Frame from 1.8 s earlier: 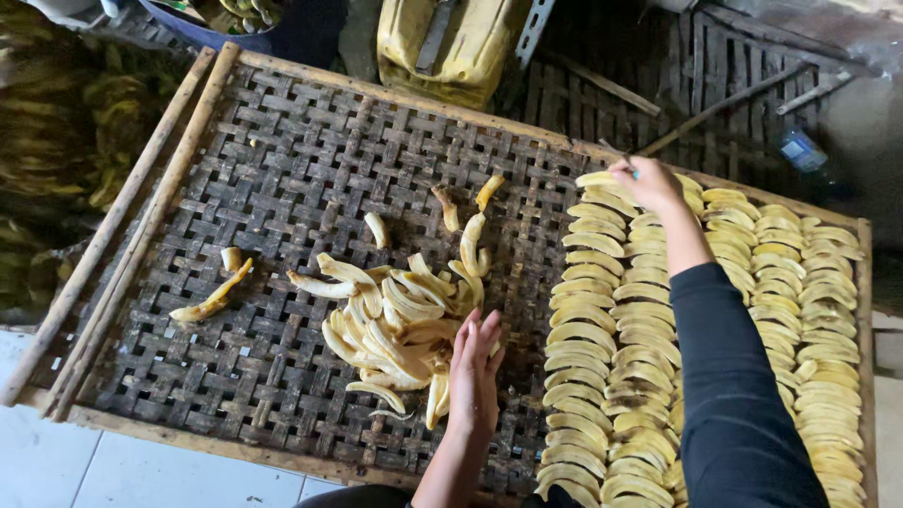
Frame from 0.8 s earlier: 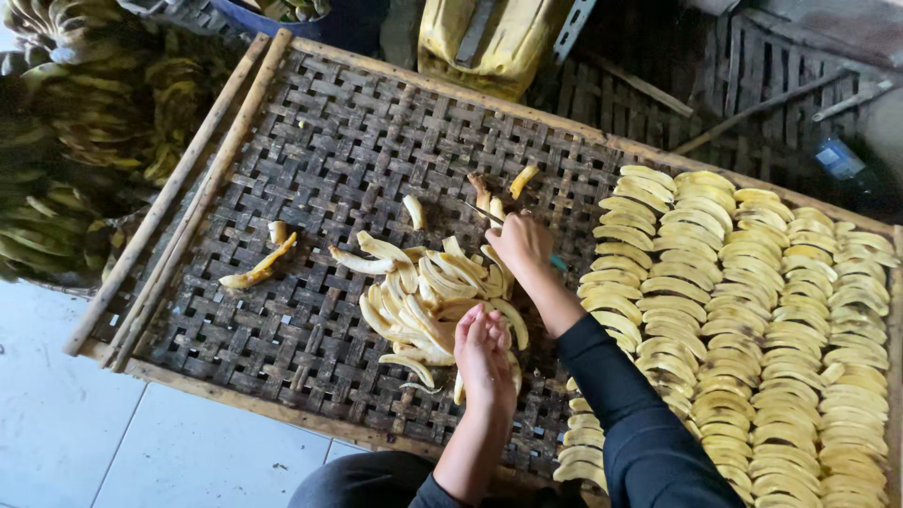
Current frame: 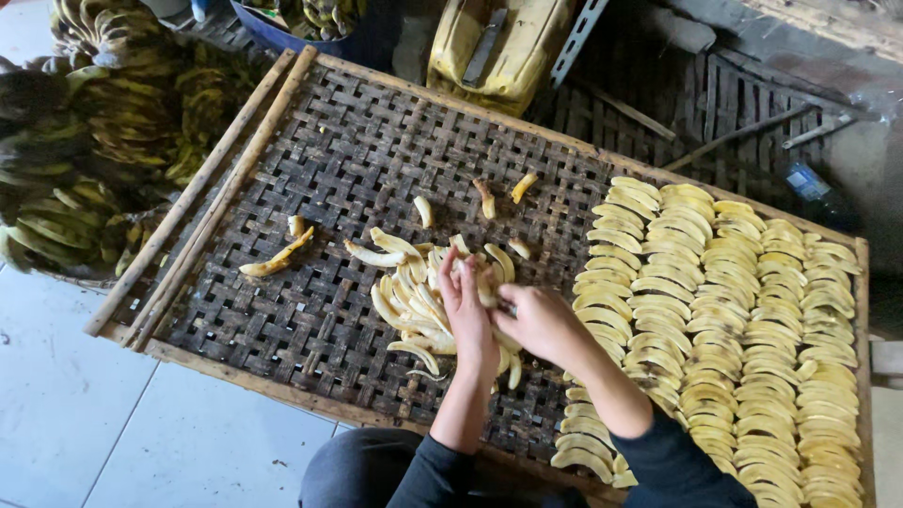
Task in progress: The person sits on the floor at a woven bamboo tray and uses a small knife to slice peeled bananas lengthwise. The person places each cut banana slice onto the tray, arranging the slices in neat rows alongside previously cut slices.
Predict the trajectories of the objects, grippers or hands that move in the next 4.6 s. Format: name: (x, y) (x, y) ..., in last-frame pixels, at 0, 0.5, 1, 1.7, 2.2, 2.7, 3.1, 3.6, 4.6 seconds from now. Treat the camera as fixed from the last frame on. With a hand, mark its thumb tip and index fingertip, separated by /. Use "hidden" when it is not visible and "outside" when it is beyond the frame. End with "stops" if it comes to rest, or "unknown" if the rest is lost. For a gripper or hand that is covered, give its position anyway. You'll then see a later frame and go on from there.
small knife with teal handle: (524, 305) (535, 363) hidden hidden hidden hidden (639, 190) (647, 167) (625, 425)
peeled banana, cut lengthwise: (484, 286) (491, 330) (504, 341) (516, 347) (527, 339) (513, 358) (493, 359) (493, 375) (595, 388)
pale banana slice: hidden hidden hidden hidden hidden hidden (609, 189) (626, 173) (653, 177)
left hand: (464, 272)/(457, 256) (418, 280)/(458, 282) (448, 283)/(470, 293) (497, 292)/(508, 308) (491, 287)/(543, 273) (508, 294)/(547, 295) (488, 314)/(507, 307) (485, 326)/(500, 319) (588, 375)/(547, 325)
right hand: (491, 313)/(498, 310) (546, 384)/(533, 352) (533, 376)/(526, 342) (531, 341)/(525, 315) (544, 319)/(558, 294) (543, 350)/(522, 348) (606, 193)/(605, 189) (618, 157)/(618, 153) (596, 406)/(600, 415)

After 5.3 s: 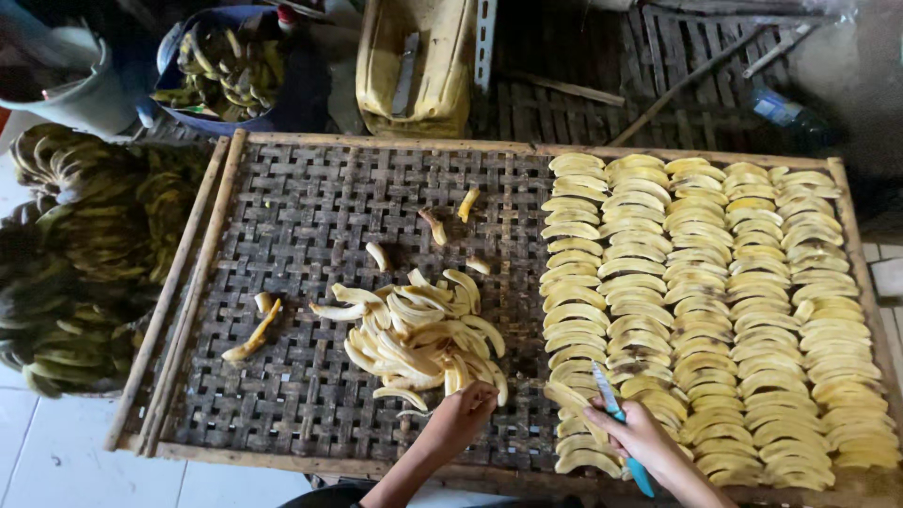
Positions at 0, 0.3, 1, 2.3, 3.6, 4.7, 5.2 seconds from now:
small knife with teal handle: (619, 423) (589, 442) (550, 428) hidden (319, 377) stops
peeled banana, cut lengthwise: (573, 404) (546, 420) (518, 438) (521, 456) stops
pale banana slice: hidden hidden hidden hidden (472, 392) (498, 454) (498, 454)
left hand: (493, 404)/(490, 395) (467, 404)/(467, 397) (444, 429)/(447, 416) (417, 394)/(414, 394) (516, 443)/(508, 407) (476, 396)/(466, 387) (468, 384)/(459, 378)
right hand: (588, 415)/(585, 415) (562, 432)/(560, 436) (528, 437)/(527, 430) (431, 400)/(440, 376) (490, 373)/(487, 362) (483, 381)/(491, 375) (461, 362)/(475, 349)

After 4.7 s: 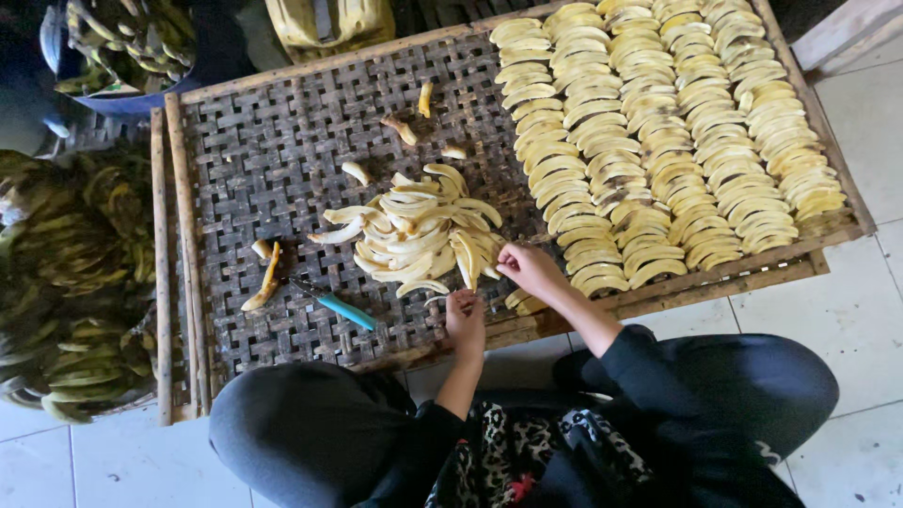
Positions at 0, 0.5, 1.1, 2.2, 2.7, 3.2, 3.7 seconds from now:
short banana slice: hidden (469, 246) (461, 311) (446, 306) (454, 303) (450, 302) (459, 300)
curved banana slice: hidden hidden hidden (406, 234) (523, 277) (510, 279) (510, 279)
left hand: (481, 286)/(470, 281) (471, 279)/(461, 277) (435, 283)/(446, 286) (422, 289)/(426, 287) (433, 287)/(437, 286) (425, 290)/(433, 284) (431, 285)/(441, 279)
right hand: (484, 263)/(489, 256) (458, 251)/(467, 237) (469, 224)/(471, 215) (440, 235)/(438, 226) (529, 278)/(525, 271) (487, 247)/(483, 243) (399, 241)/(394, 231)

